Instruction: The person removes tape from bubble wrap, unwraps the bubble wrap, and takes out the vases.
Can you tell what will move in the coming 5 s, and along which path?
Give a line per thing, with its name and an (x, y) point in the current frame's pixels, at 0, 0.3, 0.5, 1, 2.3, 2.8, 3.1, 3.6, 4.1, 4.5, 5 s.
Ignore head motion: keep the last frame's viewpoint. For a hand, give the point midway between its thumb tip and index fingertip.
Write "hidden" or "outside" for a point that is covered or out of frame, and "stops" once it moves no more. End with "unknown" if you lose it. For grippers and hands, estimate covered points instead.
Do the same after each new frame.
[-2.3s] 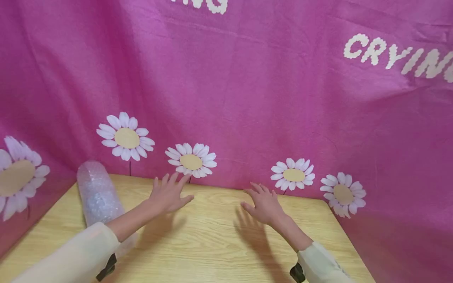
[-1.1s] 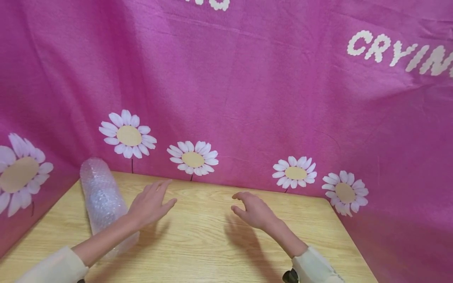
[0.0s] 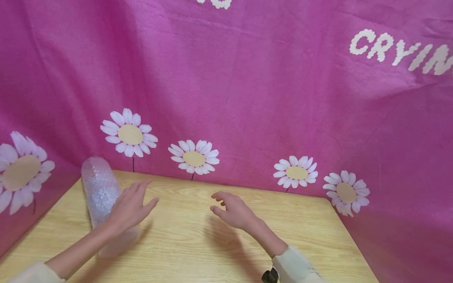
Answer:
left hand: (160, 187) (156, 186) (152, 185) (140, 184) (118, 187) (113, 190) (110, 190) (108, 192) (106, 194) stops
right hand: (215, 199) (210, 200) (207, 201) (199, 204) (175, 205) (162, 206) (154, 204) (142, 205) (133, 206) stops

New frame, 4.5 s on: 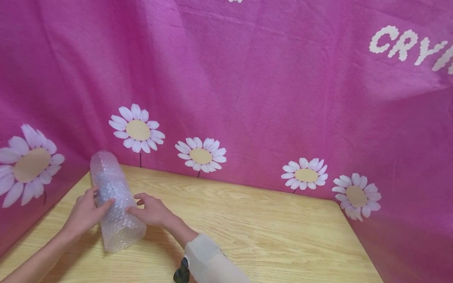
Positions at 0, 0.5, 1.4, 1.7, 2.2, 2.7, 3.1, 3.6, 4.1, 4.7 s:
bubble-wrapped blue vase: (115, 200) (115, 199) (116, 198) (116, 198) (118, 196) (121, 197) (121, 199) (125, 200) (130, 201) (138, 203)
left hand: (113, 190) (113, 191) (113, 190) (112, 191) (115, 190) (118, 191) (119, 192) (121, 192) (126, 193) (133, 194)
right hand: (139, 200) (138, 200) (135, 199) (135, 197) (138, 192) (139, 194) (138, 196) (142, 197) (147, 197) (153, 198)

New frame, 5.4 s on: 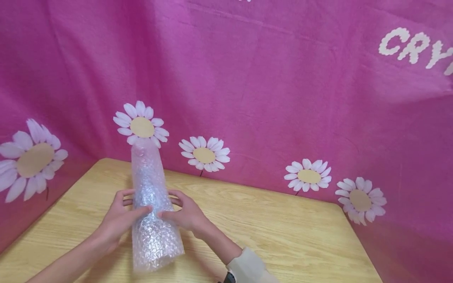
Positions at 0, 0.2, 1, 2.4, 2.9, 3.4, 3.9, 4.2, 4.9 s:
bubble-wrapped blue vase: (153, 203) (156, 203) (170, 208) (195, 219) (203, 224) (211, 228) (218, 229) (223, 231) (227, 233)
left hand: (149, 195) (152, 196) (167, 198) (194, 210) (203, 213) (210, 218) (216, 220) (220, 221) (225, 224)
right hand: (168, 199) (172, 199) (185, 205) (208, 218) (217, 223) (223, 227) (229, 229) (234, 230) (238, 233)

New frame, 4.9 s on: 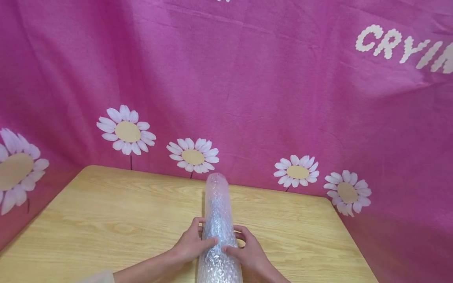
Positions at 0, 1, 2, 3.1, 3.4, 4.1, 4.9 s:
left hand: (217, 224) (216, 220) (219, 224) (222, 231) stops
right hand: (229, 232) (228, 231) (228, 230) (226, 238) (225, 244) stops

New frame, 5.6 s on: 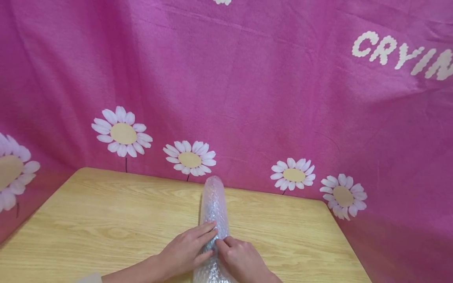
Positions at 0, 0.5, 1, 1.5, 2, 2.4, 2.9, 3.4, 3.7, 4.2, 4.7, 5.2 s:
right hand: (223, 246) (219, 247) (229, 241) (231, 235) (232, 228) (229, 221) (226, 216) (225, 209) (221, 205) (221, 205) (221, 205) (225, 203)

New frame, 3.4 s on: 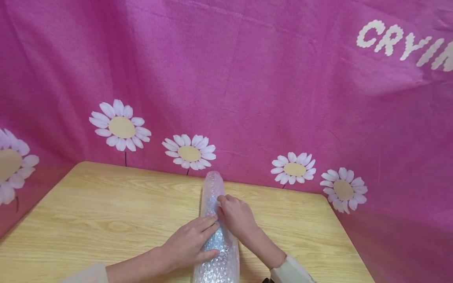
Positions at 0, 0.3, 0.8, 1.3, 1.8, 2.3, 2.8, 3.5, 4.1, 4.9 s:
right hand: (224, 203) (220, 199) (221, 200) (221, 199) (225, 198) (232, 201) (239, 204) (250, 211) (253, 213) (239, 213)

